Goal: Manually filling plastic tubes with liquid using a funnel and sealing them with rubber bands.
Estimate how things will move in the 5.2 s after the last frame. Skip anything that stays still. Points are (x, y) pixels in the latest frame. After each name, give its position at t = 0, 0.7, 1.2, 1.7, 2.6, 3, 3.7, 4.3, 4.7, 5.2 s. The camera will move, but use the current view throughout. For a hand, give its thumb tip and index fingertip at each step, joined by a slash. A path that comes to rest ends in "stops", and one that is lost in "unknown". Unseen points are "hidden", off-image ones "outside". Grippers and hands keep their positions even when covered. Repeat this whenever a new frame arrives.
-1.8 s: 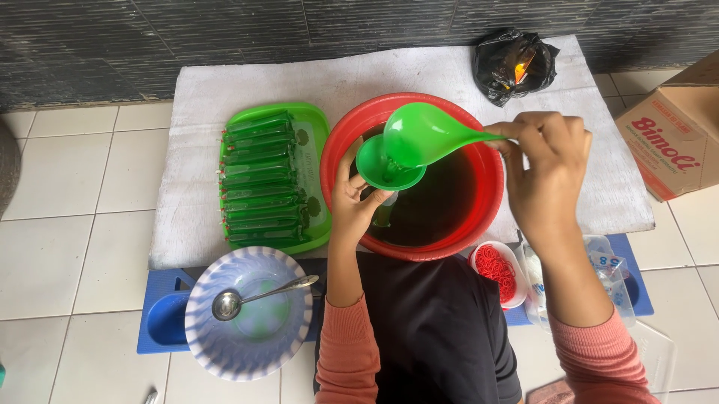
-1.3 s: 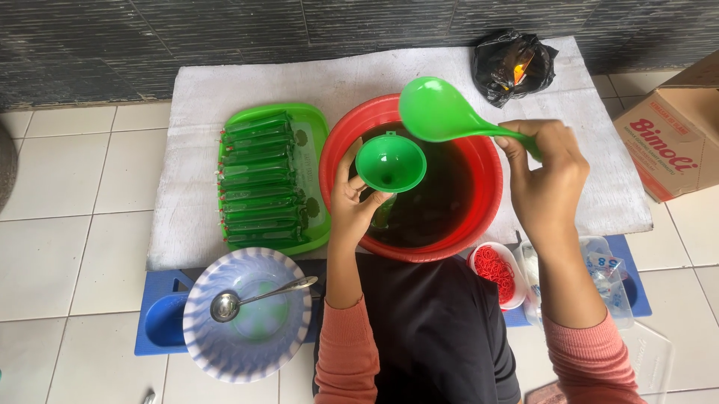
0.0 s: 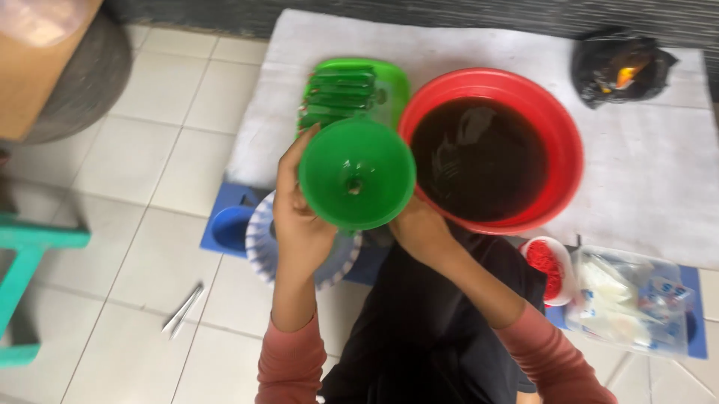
green plastic ladle: (438, 183) (312, 246) stops
green funnel: (356, 175) (286, 219) (328, 202) (281, 251) stops
plastic tube of green liquid: hidden hidden (276, 251) (306, 241) (462, 187) (456, 193) (493, 255) (516, 267) (501, 304) (498, 286)
left hand: (356, 187)/(306, 131) (283, 241)/(260, 217) (276, 244)/(244, 222) (305, 231)/(260, 205) (473, 178)/(465, 141) (472, 180)/(462, 148) (520, 234)/(515, 229) (525, 277)/(537, 256) (522, 303)/(506, 302) (515, 271)/(511, 280)
right hand: (383, 207)/(388, 201) (294, 246)/(288, 243) (334, 211)/(335, 212) (328, 224)/(317, 223) (437, 198)/(449, 185) (439, 199)/(451, 181) (506, 250)/(499, 223) (534, 255)/(527, 252) (514, 283)/(497, 282) (465, 286)/(523, 269)

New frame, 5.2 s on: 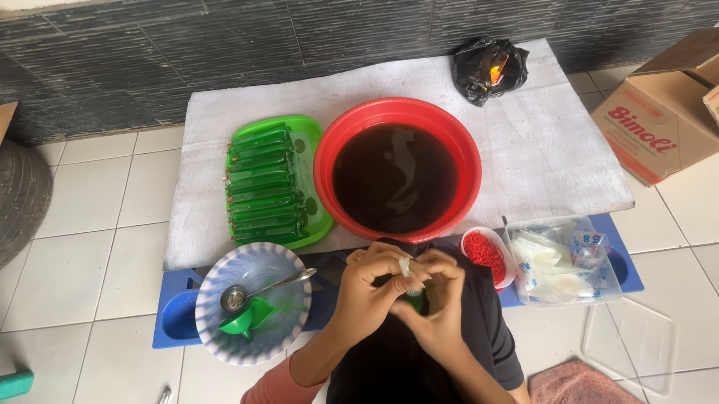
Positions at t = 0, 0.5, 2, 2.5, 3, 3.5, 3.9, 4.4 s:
plastic tube of green liquid: (412, 294) (422, 325) (475, 283) (469, 272) (469, 276) (462, 286) (438, 311) (407, 320)
red rubber band: hidden hidden hidden hidden hidden (488, 259) (455, 268) (438, 271)
left hand: (419, 276)/(418, 286) (421, 285)/(419, 300) (490, 256)/(485, 270) (479, 246)/(476, 258) (486, 256)/(471, 263) (488, 265)/(473, 271) (448, 265)/(442, 278) (433, 281)/(434, 284)
right hand: (389, 303)/(429, 271) (425, 292)/(404, 325) (480, 251)/(481, 245) (476, 252)/(481, 249) (477, 250)/(482, 248) (492, 254)/(492, 256) (463, 269)/(465, 267) (453, 271)/(476, 279)

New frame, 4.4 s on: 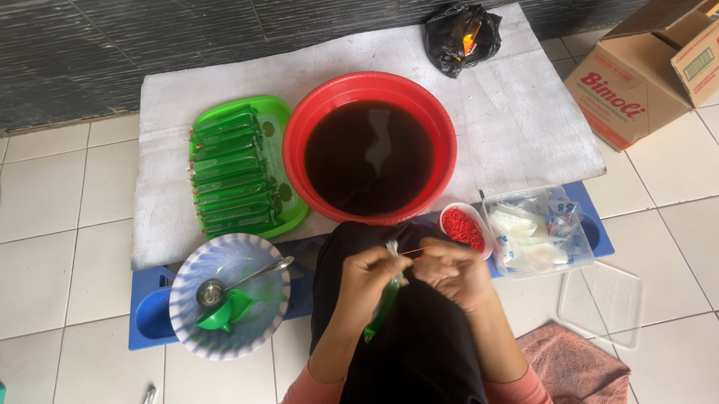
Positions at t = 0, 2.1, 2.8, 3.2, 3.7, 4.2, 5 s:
plastic tube of green liquid: (384, 303) (423, 260) (444, 292) (403, 306) (407, 254) (412, 262) (421, 278)
red rubber band: (413, 251) (420, 291) (425, 275) (429, 265) hidden hidden (424, 277)
left hand: (408, 262)/(410, 264) (430, 257)/(417, 272) (429, 272)/(420, 284) (407, 258)/(405, 265) (418, 264)/(428, 260) (416, 260)/(422, 266) (413, 273)/(411, 273)
right hand: (429, 250)/(451, 257) (419, 294)/(429, 288) (436, 296)/(430, 315) (452, 258)/(451, 281) (401, 303)/(398, 299) (400, 297)/(402, 298) (447, 270)/(422, 269)

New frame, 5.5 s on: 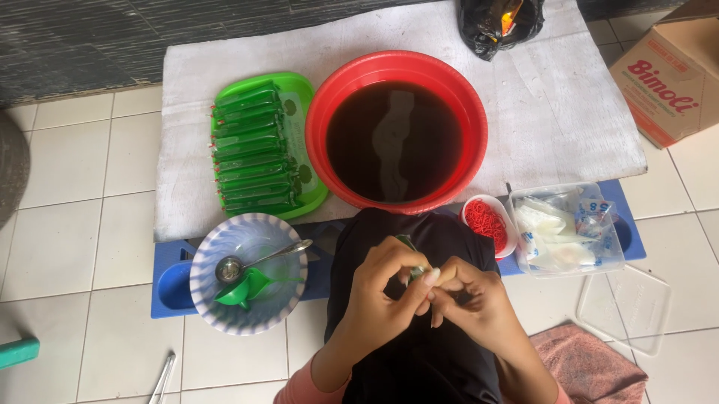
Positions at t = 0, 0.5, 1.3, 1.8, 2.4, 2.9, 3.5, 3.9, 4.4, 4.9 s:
plastic tube of green liquid: (410, 254) (379, 278) (376, 278) (370, 271) (372, 257) (368, 250) (367, 251) (354, 246) (376, 249) (368, 250)
red rubber band: hidden hidden hidden hidden hidden hidden hidden (371, 230) (381, 244) (381, 249)
left hand: (434, 275)/(426, 277) (378, 316)/(388, 280) (355, 302)/(371, 286) (361, 282)/(354, 285) (372, 259)/(365, 265) (373, 254)/(368, 241) (374, 252)/(375, 245) (351, 226)/(353, 227) (372, 256)/(379, 262) (363, 250)/(354, 248)
right hand: (426, 294)/(430, 295) (386, 305)/(392, 305) (378, 294)/(384, 296) (371, 284)/(376, 280) (373, 268)/(372, 266) (372, 257)/(368, 249) (372, 250)/(367, 230) (402, 232)/(401, 216) (385, 243)/(388, 211) (371, 249)/(393, 224)

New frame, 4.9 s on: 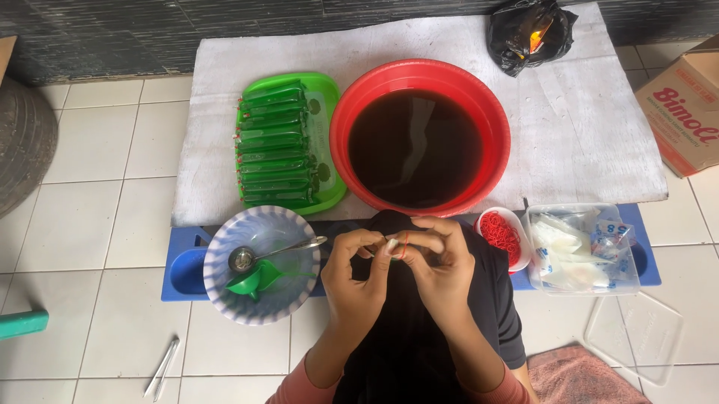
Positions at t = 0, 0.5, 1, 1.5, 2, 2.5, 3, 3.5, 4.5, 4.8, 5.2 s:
plastic tube of green liquid: (391, 247) (382, 249) (383, 255) (380, 259) (381, 257) (380, 259) (392, 263) (393, 269) (382, 265) (324, 214) (277, 171)
red rubber band: (403, 247) (396, 243) (385, 245) (384, 258) (387, 252) (399, 246) hidden hidden hidden (274, 219) (232, 174)
left hand: (387, 245)/(379, 243) (381, 247)/(375, 242) (374, 242)/(384, 254) (374, 246)/(373, 257) (370, 248)/(384, 258) (382, 255)/(380, 235) (406, 257)/(409, 243) (405, 265)/(412, 252) (357, 251)/(352, 228) (282, 222)/(254, 215) (244, 178)/(219, 171)
right hand: (393, 246)/(417, 224) (393, 249)/(415, 240) (410, 239)/(402, 231) (415, 260)/(404, 268) (407, 232)/(386, 205) (404, 253)/(409, 233) (422, 248)/(417, 255) (422, 253)/(400, 264) (398, 298)/(382, 281) (365, 206)/(364, 198) (318, 178)/(324, 157)

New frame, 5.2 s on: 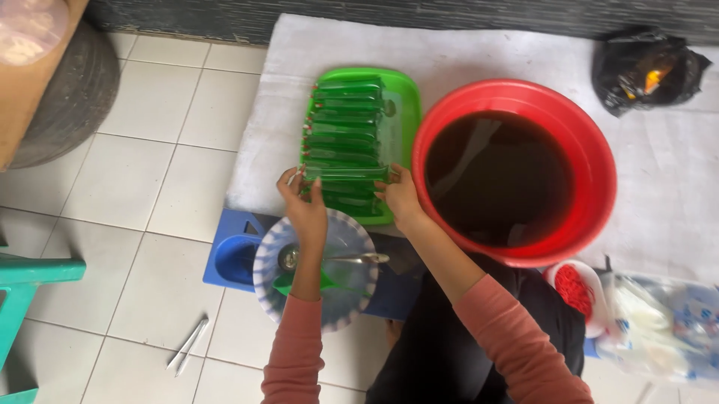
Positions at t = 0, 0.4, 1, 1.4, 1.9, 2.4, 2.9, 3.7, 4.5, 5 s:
green funnel: (284, 284) (284, 284) (284, 284) (284, 284) (284, 284) (284, 284) (284, 284) (284, 284) (291, 281) (313, 254)
plastic tube of green liquid: (345, 174) (343, 151) (335, 169) stops
empty clear plastic tube: hidden hidden hidden hidden hidden hidden hidden (677, 333) (243, 302) (279, 287)
left hand: (317, 180)/(294, 169) (335, 157)/(316, 140) (329, 174)/(307, 154) (403, 203)/(385, 162) (584, 320)/(610, 270) (620, 337)/(616, 325) (637, 305)/(641, 293) (711, 328)/(699, 335) (239, 305)/(253, 306) (285, 288)/(282, 289)
right hand: (387, 191)/(394, 168) (367, 169)/(369, 145) (361, 170)/(373, 138) (409, 211)/(412, 173) (601, 343)/(613, 320) (642, 356)/(648, 347) (634, 329)/(640, 331) (658, 330)/(671, 328) (327, 286)/(320, 279) (309, 273)/(313, 270)

